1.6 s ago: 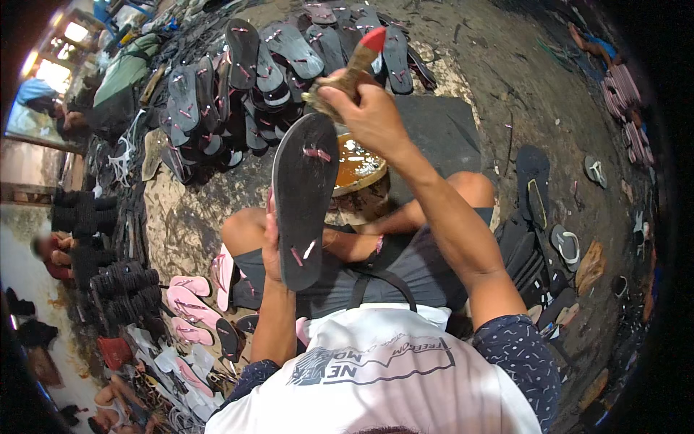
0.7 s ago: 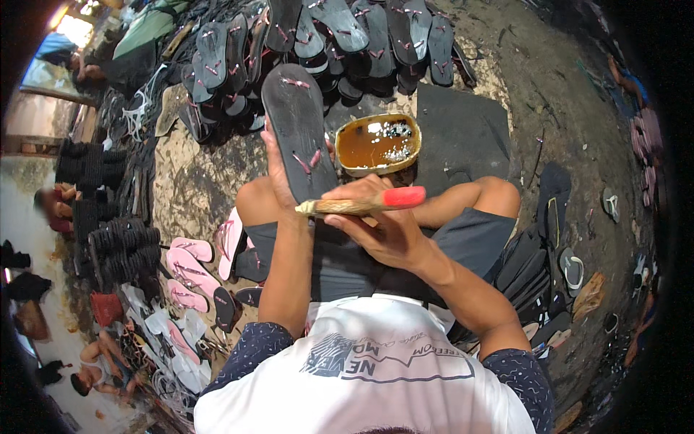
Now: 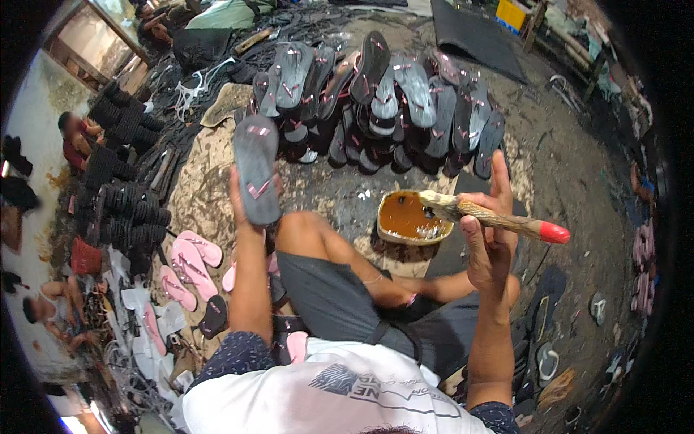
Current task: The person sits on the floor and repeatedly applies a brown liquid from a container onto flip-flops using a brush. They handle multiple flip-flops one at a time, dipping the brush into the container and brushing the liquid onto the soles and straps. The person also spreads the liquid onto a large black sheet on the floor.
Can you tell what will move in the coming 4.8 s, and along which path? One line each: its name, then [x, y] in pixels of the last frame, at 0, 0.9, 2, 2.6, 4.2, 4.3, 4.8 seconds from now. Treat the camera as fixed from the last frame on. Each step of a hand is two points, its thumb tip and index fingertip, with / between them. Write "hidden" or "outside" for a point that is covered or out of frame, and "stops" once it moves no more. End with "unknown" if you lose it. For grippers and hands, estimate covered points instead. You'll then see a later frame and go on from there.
wooden brush with red tip: [493, 217] [512, 224] [463, 199] [409, 246] [399, 287] [417, 227] [478, 223]
pink flip-flop with black sole: [257, 168] [321, 72] [331, 77] stops
pink flip-flop with black sole: hidden hidden [272, 226] [368, 216] [352, 177] [365, 183] [268, 157]
left hand: [225, 168]/[260, 155] [308, 106]/[307, 94] [283, 250]/[274, 225] [341, 220]/[375, 212] [331, 171]/[377, 170] [337, 178]/[376, 173] [240, 162]/[283, 149]
right hand: [462, 217]/[463, 199] [498, 222]/[507, 205] [452, 216]/[454, 203] [392, 250]/[398, 233] [374, 282]/[374, 264] [391, 241]/[399, 221] [441, 224]/[447, 207]

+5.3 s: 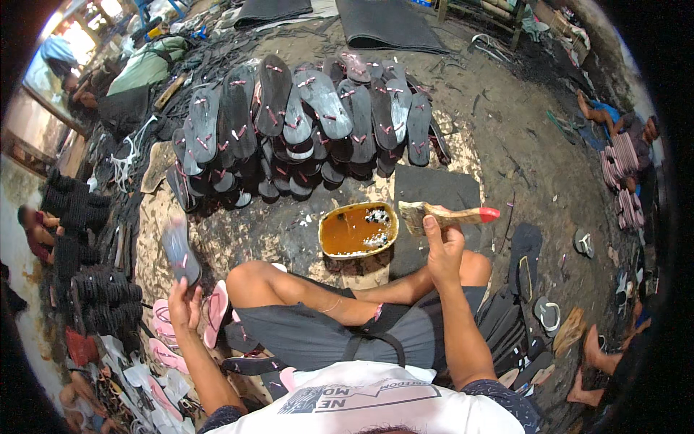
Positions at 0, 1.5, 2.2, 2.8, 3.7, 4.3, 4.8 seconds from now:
wooden brush with red tip: [447, 215] [390, 141] [419, 95] [520, 123] [387, 198] [355, 239] [403, 189]
pink flip-flop with black sole: [179, 250] [204, 126] stops
pink flip-flop with black sole: [165, 399] [165, 399] [160, 399] [118, 355] [219, 301] [335, 255] [330, 270]
pink flip-flop with black sole: [165, 311] [178, 307] [201, 327] stops
pink flip-flop with black sole: [166, 331] [177, 328] [229, 342] stops
left hand: [183, 278]/[185, 269] [175, 308]/[161, 326] [163, 371]/[154, 373] [135, 362]/[135, 360] [210, 309]/[209, 282] [290, 241]/[329, 231] [283, 265]/[319, 244]
right hand: [428, 220]/[429, 210] [370, 157]/[385, 145] [410, 118]/[415, 103] [503, 104]/[500, 95] [372, 213]/[374, 203] [335, 263]/[336, 245] [378, 204]/[377, 184]

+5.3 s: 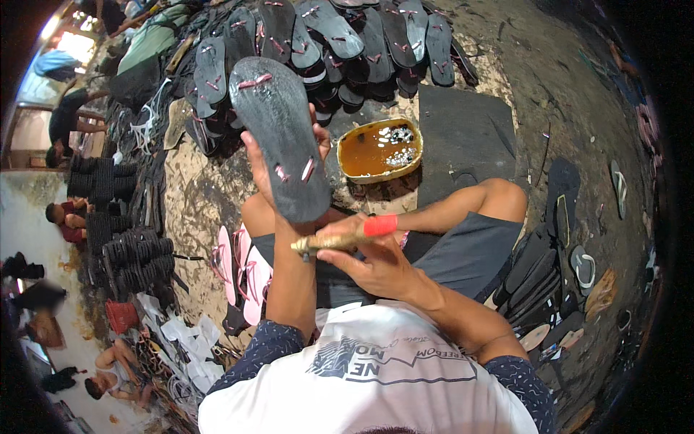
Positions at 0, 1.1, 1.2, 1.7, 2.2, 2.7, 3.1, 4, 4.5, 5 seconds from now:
wooden brush with red tip: [345, 235] [456, 120] [466, 120] [488, 125] [473, 107] [418, 105] [384, 73] [373, 108] [384, 118] [435, 102]
pink flip-flop with black sole: [280, 136] [217, 209] [203, 188] [211, 58] stops
pink flip-flop with black sole: [226, 264] [226, 264] [226, 264] [226, 264] [225, 252] [234, 218] [317, 168] [335, 169] [337, 170] [348, 157]
left hand: [245, 134]/[293, 103] [210, 228]/[217, 221] [202, 213]/[207, 202] [203, 100]/[213, 95] [239, 271]/[227, 271] [254, 234]/[237, 215] [282, 177]/[310, 157] [302, 180]/[323, 151] [309, 183]/[330, 154] [304, 162]/[335, 143]
right hand: [325, 251]/[323, 230] [431, 125]/[434, 110] [443, 126]/[446, 110] [472, 126]/[482, 106] [450, 110]/[450, 113] [406, 131]/[407, 120] [359, 88]/[362, 80] [360, 128]/[352, 120] [364, 143]/[357, 127] [415, 115]/[403, 114]

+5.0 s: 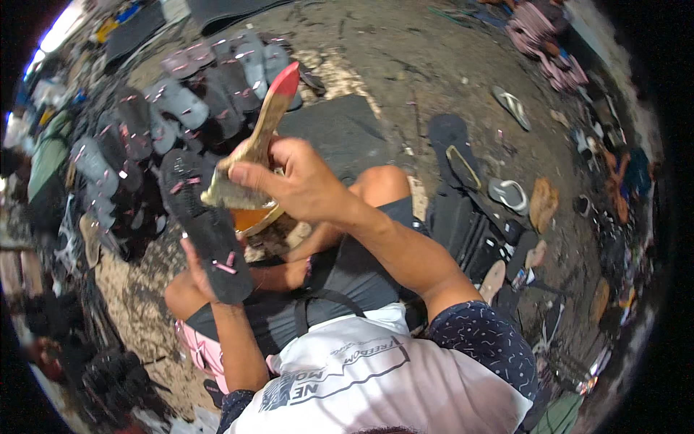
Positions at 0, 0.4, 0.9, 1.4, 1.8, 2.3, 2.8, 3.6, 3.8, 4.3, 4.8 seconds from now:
wooden brush with red tip: [255, 143] [278, 136] [277, 131] [266, 150] [304, 134] [289, 165] [523, 124] [383, 88] [237, 115] [239, 154] [244, 148]
pink flip-flop with black sole: [206, 226] [233, 200] [234, 195] [233, 198] [243, 182] [228, 193] [180, 218] [251, 193] [237, 216] [231, 208] [200, 216]
left hand: [184, 241]/[203, 212] [212, 215]/[230, 181] [203, 216]/[219, 188] [197, 213]/[214, 188] [206, 202]/[226, 173] [203, 205]/[223, 173] [154, 229]/[178, 207] [216, 206]/[224, 180] [207, 220]/[214, 187] [209, 218]/[216, 186] [181, 230]/[199, 198]
right hand: [236, 167]/[235, 167] [265, 168]/[259, 155] [262, 168]/[258, 155] [254, 187]/[254, 177] [280, 171]/[272, 160] [273, 199]/[268, 181] [508, 128]/[508, 131] [365, 91]/[362, 84] [225, 148]/[220, 124] [232, 187]/[223, 170] [230, 196]/[222, 175]

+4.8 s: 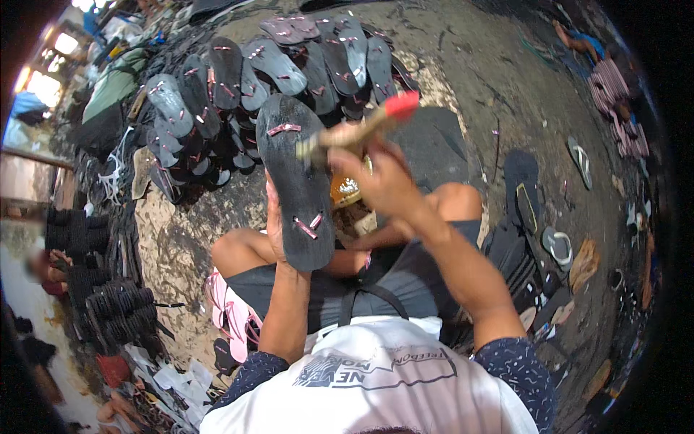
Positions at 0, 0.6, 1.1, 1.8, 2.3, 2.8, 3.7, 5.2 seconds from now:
wooden brush with red tip: [356, 130] [325, 228] [307, 245] [336, 69] [402, 139] [291, 96] [456, 131] [448, 132]
pink flip-flop with black sole: [296, 181] [266, 148] [255, 153] [311, 187] [165, 206] [237, 204] [200, 231] [250, 64]
pale pink flip-flop with black sole: hidden hidden hidden hidden hidden [201, 290] hidden [221, 291]
left hand: [262, 190]/[290, 165] [238, 157]/[266, 134] [229, 160]/[258, 136] [267, 200]/[302, 177] [164, 214]/[178, 186] [213, 236]/[241, 201] [191, 238]/[200, 243] [200, 284]/[192, 283]
right hand: [331, 171]/[326, 149] [312, 249]/[304, 226] [298, 257]/[282, 239] [320, 105]/[320, 78] [369, 154]/[365, 131] [278, 112]/[268, 94] [441, 130]/[442, 121] [430, 135]/[433, 132]

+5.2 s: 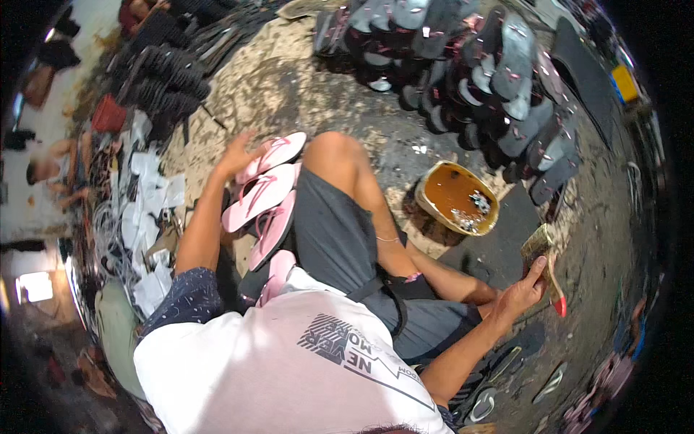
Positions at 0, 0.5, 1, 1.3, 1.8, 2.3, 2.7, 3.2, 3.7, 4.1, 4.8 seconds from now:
wooden brush with red tip: [547, 269] [479, 186] [513, 233] [575, 232] [551, 206] [490, 213] [505, 225] [523, 207] [496, 194] [482, 189] [467, 215]
pale pink flip-flop with black sole: [271, 156] [258, 137] [305, 138] [311, 102] [412, 141] [455, 228] [475, 236] [491, 210] [446, 187] [418, 169] [438, 179]
left hand: [263, 135]/[255, 126] [245, 142]/[244, 138] [302, 161]/[300, 127] [268, 91]/[315, 86] [372, 115]/[426, 127] [477, 157]/[496, 124] [297, 30]/[289, 34] [218, 96]/[204, 99] [422, 146]/[457, 150] [391, 144]/[431, 151] [404, 142]/[450, 168]
right hand: [539, 257]/[539, 254] [472, 187]/[480, 186] [514, 239]/[521, 230] [573, 226]/[569, 218] [548, 202]/[534, 179] [485, 210]/[471, 196] [498, 221]/[489, 212] [521, 199]/[511, 191] [501, 189]/[486, 175] [475, 183]/[479, 168] [442, 207]/[461, 190]

